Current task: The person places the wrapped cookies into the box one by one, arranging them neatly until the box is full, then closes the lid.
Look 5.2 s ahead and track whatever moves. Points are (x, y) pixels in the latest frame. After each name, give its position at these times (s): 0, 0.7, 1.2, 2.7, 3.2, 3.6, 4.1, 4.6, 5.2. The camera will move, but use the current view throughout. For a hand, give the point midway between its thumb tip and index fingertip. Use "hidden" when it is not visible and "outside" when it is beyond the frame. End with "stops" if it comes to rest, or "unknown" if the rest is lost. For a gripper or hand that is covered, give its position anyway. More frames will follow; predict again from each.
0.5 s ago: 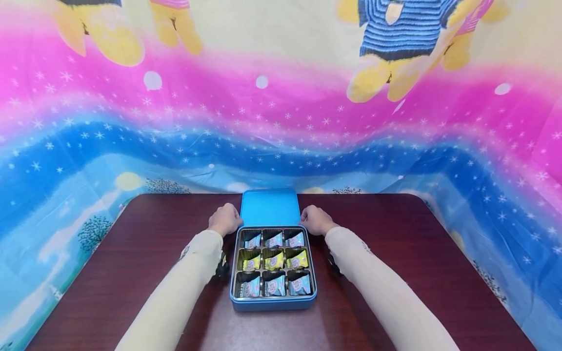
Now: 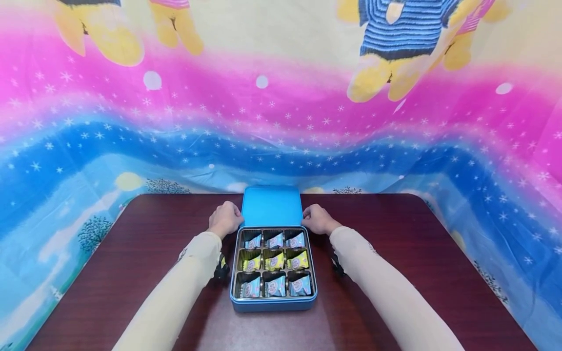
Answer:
light blue square tin lid: (272, 207) (273, 200) (271, 196) (281, 204) (277, 228) (274, 231) (273, 249) (274, 262) (274, 262)
left hand: (242, 220) (243, 214) (240, 209) (240, 208) (234, 213) (233, 221) (233, 241) (240, 251) (239, 254)
right hand: (306, 222) (307, 218) (305, 212) (319, 210) (317, 229) (319, 234) (315, 254) (315, 267) (314, 266)

